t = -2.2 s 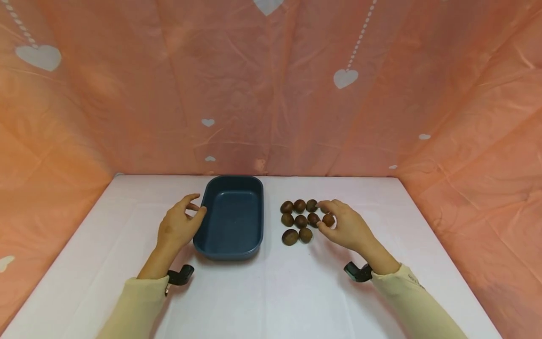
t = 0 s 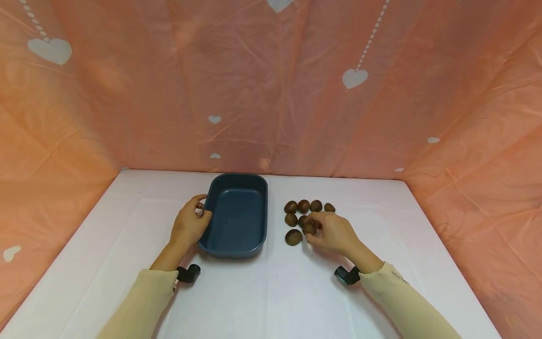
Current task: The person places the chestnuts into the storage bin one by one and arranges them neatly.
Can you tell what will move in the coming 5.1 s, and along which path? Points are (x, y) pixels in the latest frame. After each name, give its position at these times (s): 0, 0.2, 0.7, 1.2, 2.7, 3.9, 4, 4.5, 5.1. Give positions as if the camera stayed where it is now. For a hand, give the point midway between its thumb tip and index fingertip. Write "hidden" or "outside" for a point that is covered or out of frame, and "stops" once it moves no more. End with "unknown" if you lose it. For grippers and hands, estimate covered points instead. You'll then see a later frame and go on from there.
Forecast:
brown chestnut: (309, 229) (305, 223) (284, 216) (262, 219) (247, 232) (245, 241) stops
right hand: (306, 233) (301, 226) (280, 218) (257, 220) (243, 235) (240, 242) (240, 242) (241, 242) (244, 237)

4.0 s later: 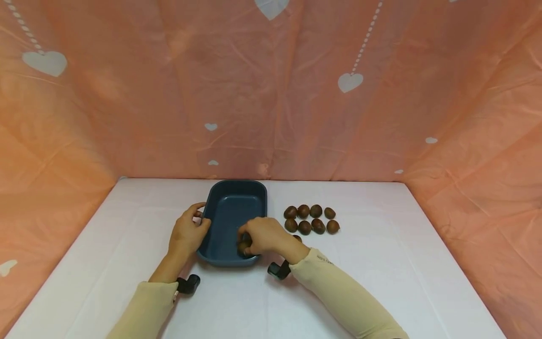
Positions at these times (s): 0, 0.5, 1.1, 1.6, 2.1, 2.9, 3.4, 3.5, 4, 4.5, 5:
brown chestnut: (296, 240) (296, 240) (296, 240) (296, 240) (296, 240) (295, 243) (294, 243) (294, 243) (293, 242) (289, 235) (278, 220)
right hand: (239, 249) (241, 249) (243, 243) (256, 232) (282, 232) (291, 241) (290, 243) (289, 244) (289, 245) (284, 235) (273, 222)

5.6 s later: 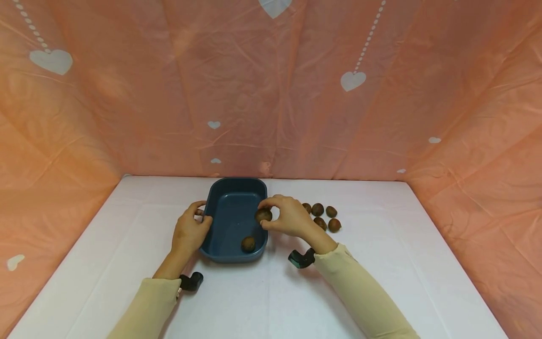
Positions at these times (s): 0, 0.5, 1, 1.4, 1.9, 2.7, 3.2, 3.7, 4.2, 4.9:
brown chestnut: (263, 217) (253, 222) (251, 225) (252, 227) stops
right hand: (258, 217) (247, 222) (245, 224) (245, 227) (247, 229) (249, 230) (248, 230) (249, 223) (269, 218) (287, 223)

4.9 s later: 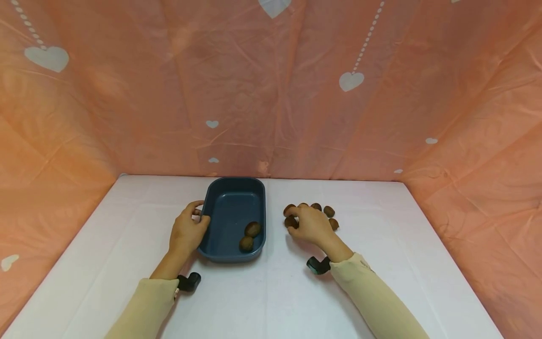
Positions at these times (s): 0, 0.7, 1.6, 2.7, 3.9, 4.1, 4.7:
brown chestnut: (290, 222) (290, 222) (285, 222) (257, 205) (253, 214) stops
right hand: (285, 223) (286, 222) (280, 223) (251, 207) (248, 214) stops

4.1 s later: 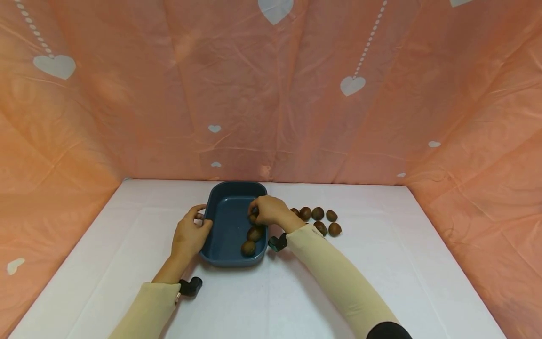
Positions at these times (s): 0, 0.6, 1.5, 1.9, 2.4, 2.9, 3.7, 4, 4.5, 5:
brown chestnut: (295, 212) (295, 212) (292, 214) (291, 215) (291, 215) (291, 214) (281, 202) (271, 197) (259, 198) (257, 200)
right hand: (251, 218) (248, 217) (279, 209) (286, 214) (287, 216) (286, 217) (275, 204) (264, 200) (253, 199) (249, 202)

